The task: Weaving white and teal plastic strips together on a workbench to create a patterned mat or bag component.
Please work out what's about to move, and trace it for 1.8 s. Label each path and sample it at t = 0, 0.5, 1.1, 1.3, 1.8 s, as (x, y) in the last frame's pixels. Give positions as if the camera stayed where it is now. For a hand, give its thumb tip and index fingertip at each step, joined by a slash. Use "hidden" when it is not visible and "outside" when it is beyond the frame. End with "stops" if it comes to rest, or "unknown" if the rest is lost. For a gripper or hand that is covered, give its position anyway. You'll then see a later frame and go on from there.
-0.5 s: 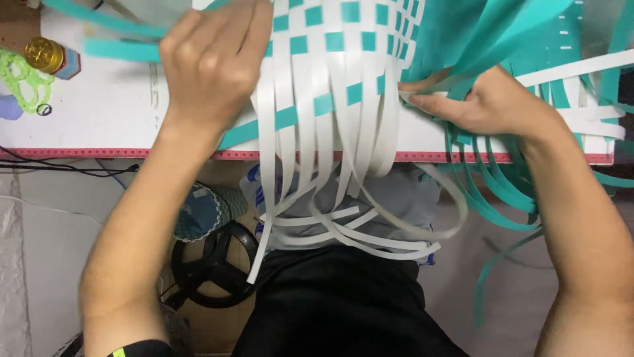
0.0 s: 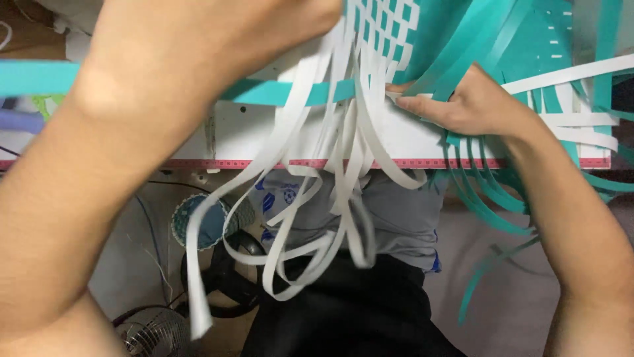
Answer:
white and teal woven plastic strip piece: (376, 45) (401, 41) (409, 51) (409, 59) (422, 59)
right hand: (403, 104)/(389, 86) (412, 102)/(476, 101) (421, 92)/(475, 101) (411, 100)/(473, 104) (413, 98)/(422, 90)

